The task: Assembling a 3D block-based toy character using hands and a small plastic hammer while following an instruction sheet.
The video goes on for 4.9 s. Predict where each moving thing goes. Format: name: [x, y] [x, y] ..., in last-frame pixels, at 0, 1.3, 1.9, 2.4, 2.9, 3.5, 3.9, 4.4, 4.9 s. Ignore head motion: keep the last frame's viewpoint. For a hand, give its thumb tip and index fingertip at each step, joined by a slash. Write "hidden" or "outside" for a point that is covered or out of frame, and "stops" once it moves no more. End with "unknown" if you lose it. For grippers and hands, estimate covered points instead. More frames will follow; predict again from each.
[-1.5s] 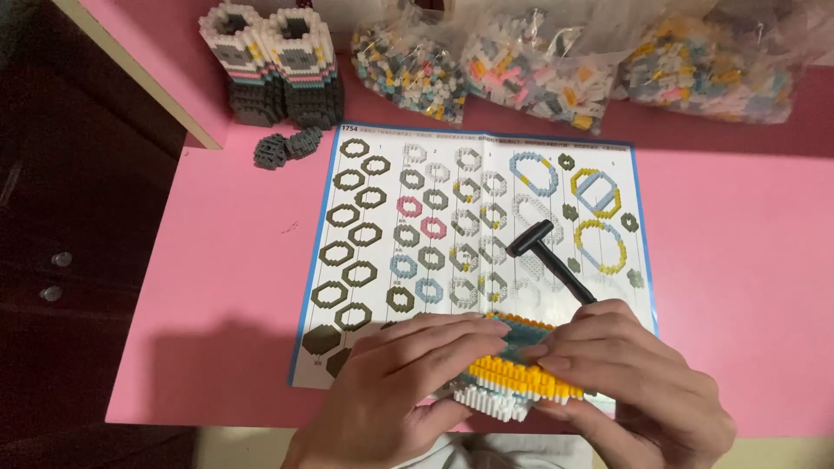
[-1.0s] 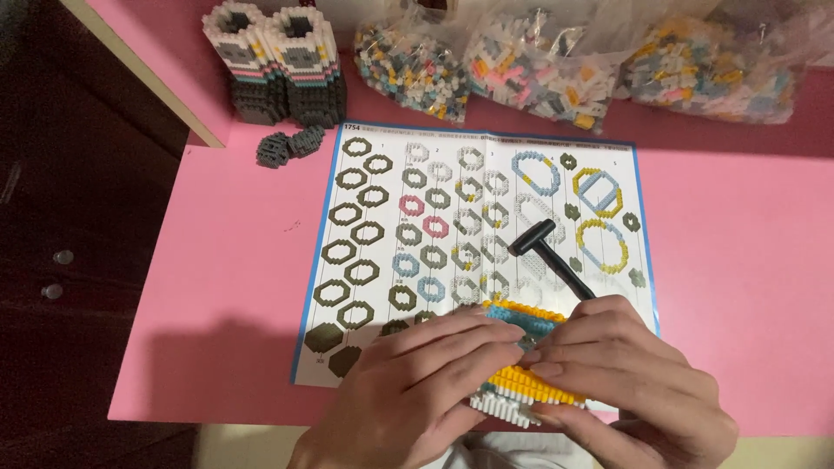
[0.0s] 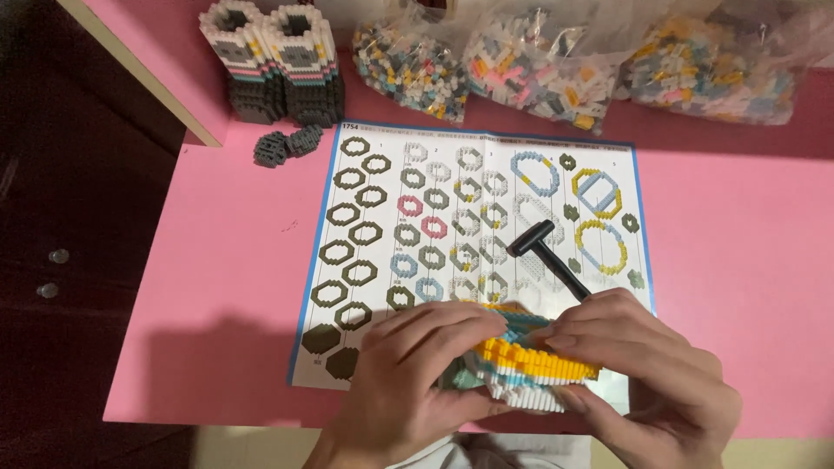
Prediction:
yellow, blue and white block assembly: [528, 358] [545, 356] [541, 350] [536, 352] [530, 352] [516, 355] [492, 302] [473, 290] [474, 301]
left hand: [522, 386]/[500, 326] [554, 380]/[561, 324] [542, 387]/[530, 329] [537, 384]/[529, 340] [533, 386]/[528, 342] [532, 392]/[519, 344] [507, 331]/[509, 327] [497, 351]/[459, 301] unknown
right hand: [555, 394]/[557, 341] [546, 409]/[576, 342] [573, 394]/[592, 338] [538, 409]/[561, 342] [553, 407]/[559, 337] [546, 384]/[550, 348] [538, 366]/[557, 317] [519, 345]/[530, 328] [524, 359]/[531, 344]

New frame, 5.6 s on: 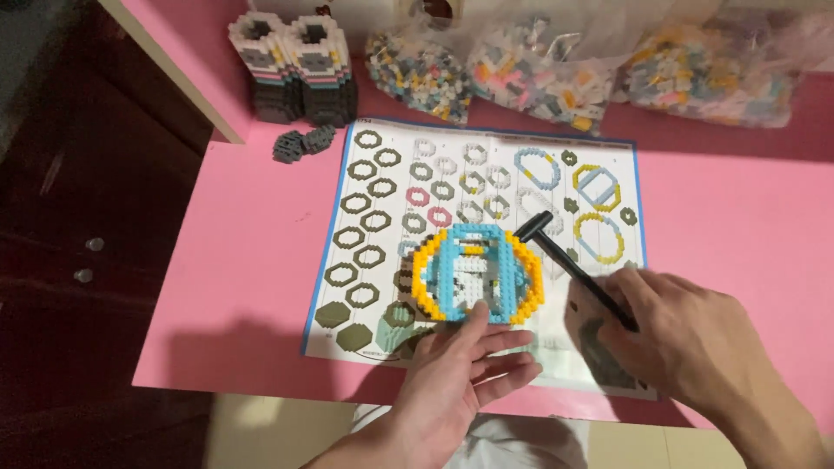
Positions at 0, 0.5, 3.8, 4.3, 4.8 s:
yellow, blue and white block assembly: [477, 275] [478, 272] [486, 267] [481, 272] [483, 255]
small black plastic hammer: [571, 268] [600, 304] hidden hidden [650, 289]
left hand: [484, 301]/[514, 330] [487, 303]/[512, 328] [501, 300]/[531, 326] [497, 300]/[525, 322] [494, 314]/[524, 350]
right hand: [614, 321]/[616, 291] [654, 369]/[674, 408] unknown

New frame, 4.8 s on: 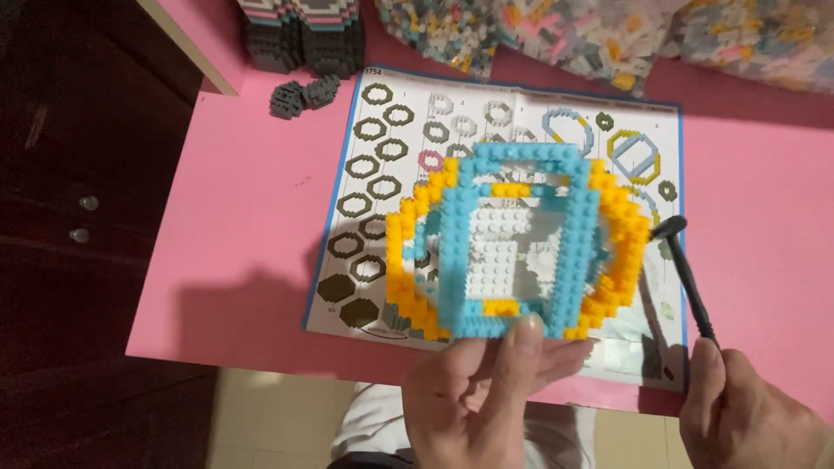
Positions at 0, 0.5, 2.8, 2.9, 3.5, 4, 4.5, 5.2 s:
yellow, blue and white block assembly: [516, 245] [493, 249] [484, 245] [490, 237] [490, 241] [492, 234] [517, 306] [547, 412]
small black plastic hammer: [688, 280] [639, 326] [616, 389] [621, 374] [602, 367] [732, 387] [696, 271] [659, 273]
left hand: [528, 318]/[559, 357] [508, 292]/[538, 308] [489, 278]/[498, 286] [494, 281]/[503, 287] [500, 285]/[504, 282] [501, 282]/[503, 279] [497, 325]/[494, 330] [527, 394]/[511, 415]
right hand: [714, 351]/[712, 356] [679, 444]/[675, 452] [640, 439]/[637, 460] [659, 434]/[648, 457] [616, 459]/[617, 435] [678, 461]/outside [701, 317]/[727, 352] [558, 462]/[566, 406]

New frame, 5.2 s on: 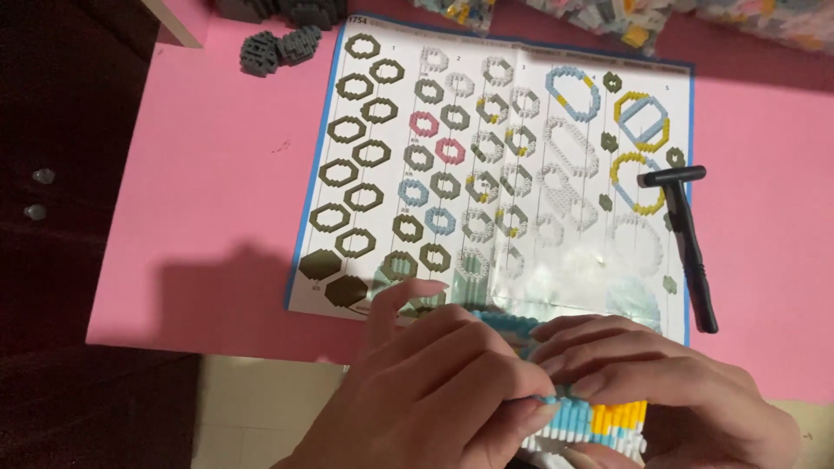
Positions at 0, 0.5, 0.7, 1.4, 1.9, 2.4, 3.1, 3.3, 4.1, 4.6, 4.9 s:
yellow, blue and white block assembly: [560, 397] [550, 403] [556, 402] [545, 397] [524, 383] [534, 388] [553, 370] [555, 373] [525, 362] [525, 369] [523, 373]
left hand: [539, 378]/[522, 403] [543, 456]/[542, 380] [528, 409]/[539, 380] [529, 413]/[537, 374] [470, 421]/[509, 375] [495, 400]/[515, 362] [572, 396]/[555, 302] [586, 412]/[560, 313] [522, 398]/[502, 322] [517, 410]/[511, 336] [517, 408]/[510, 333]
right hand: [572, 451]/[582, 389] [580, 453]/[580, 388] outside/[579, 389] [582, 443]/[549, 355] [604, 421]/[542, 362] [619, 427]/[555, 361] [579, 427]/[571, 339] [582, 425]/[570, 346] [561, 425]/[591, 350] [535, 409]/[544, 345] [537, 406]/[545, 345]

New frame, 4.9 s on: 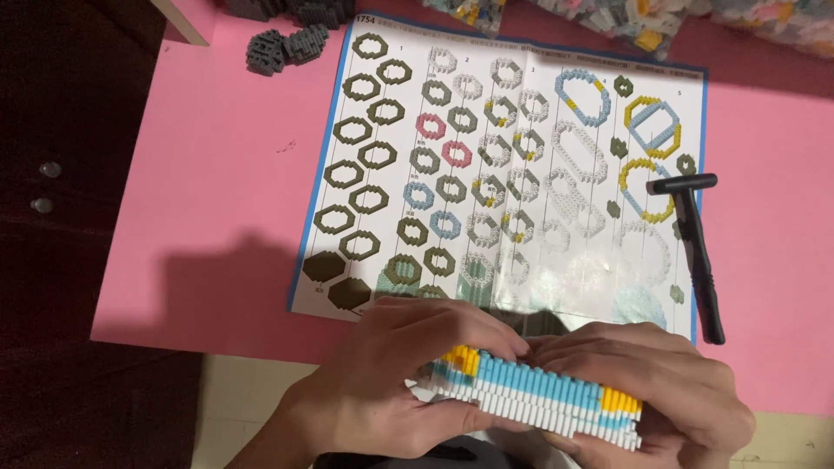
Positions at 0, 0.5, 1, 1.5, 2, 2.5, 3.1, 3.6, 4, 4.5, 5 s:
yellow, blue and white block assembly: [528, 391] [529, 351] [555, 380] [542, 355] [530, 343] [542, 334] [561, 312] [552, 352] [491, 366] [526, 375] [508, 372]
left hand: [522, 427]/[516, 351] [518, 392]/[505, 319] [509, 386]/[522, 343] [517, 388]/[519, 343] [518, 415]/[484, 323] [520, 387]/[510, 318] [456, 346]/[466, 221] [539, 409]/[500, 320] [537, 418]/[508, 340] [544, 425]/[519, 351] [492, 440]/[459, 344]
right hand: [542, 425]/[550, 363] [549, 396]/[571, 323] [552, 424]/[572, 356] [567, 415]/[612, 358] [579, 426]/[650, 319] [602, 387]/[628, 324] [632, 368]/[673, 289] [578, 435]/[611, 332] [533, 398]/[532, 341] [565, 413]/[575, 333] [557, 417]/[643, 376]

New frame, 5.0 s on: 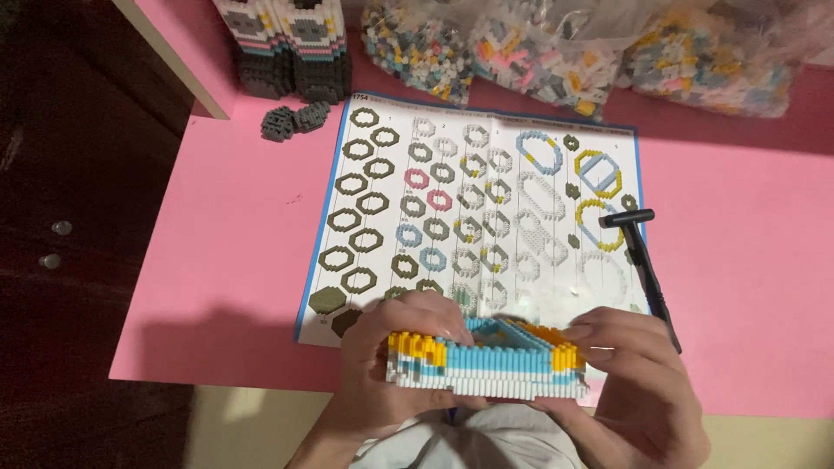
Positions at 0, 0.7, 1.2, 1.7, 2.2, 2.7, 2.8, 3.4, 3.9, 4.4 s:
yellow, blue and white block assembly: [486, 358] [500, 368] [538, 326] [513, 300] [514, 290] [503, 296] [498, 290] [494, 289] stops
small black plastic hammer: [648, 276] [648, 276] [648, 276] [648, 276] [653, 278] [609, 306] [577, 313] [505, 286] [506, 288] [645, 248]
left hand: [476, 408]/[446, 332] [483, 400]/[454, 326] [417, 342]/[460, 274] [481, 343]/[496, 332] [464, 294]/[458, 278] [497, 248]/[476, 270] [487, 241]/[462, 250] [480, 345]/[459, 246] [480, 338]/[460, 242] [479, 300]/[453, 229]
right hand: [530, 400]/[591, 355] [510, 401]/[529, 348] [543, 387]/[613, 361] [606, 361]/[666, 313] [661, 315]/[673, 296] [642, 342]/[623, 324] [603, 344]/[587, 332] [537, 314]/[531, 290] [539, 319]/[534, 290] [663, 280]/[635, 286]

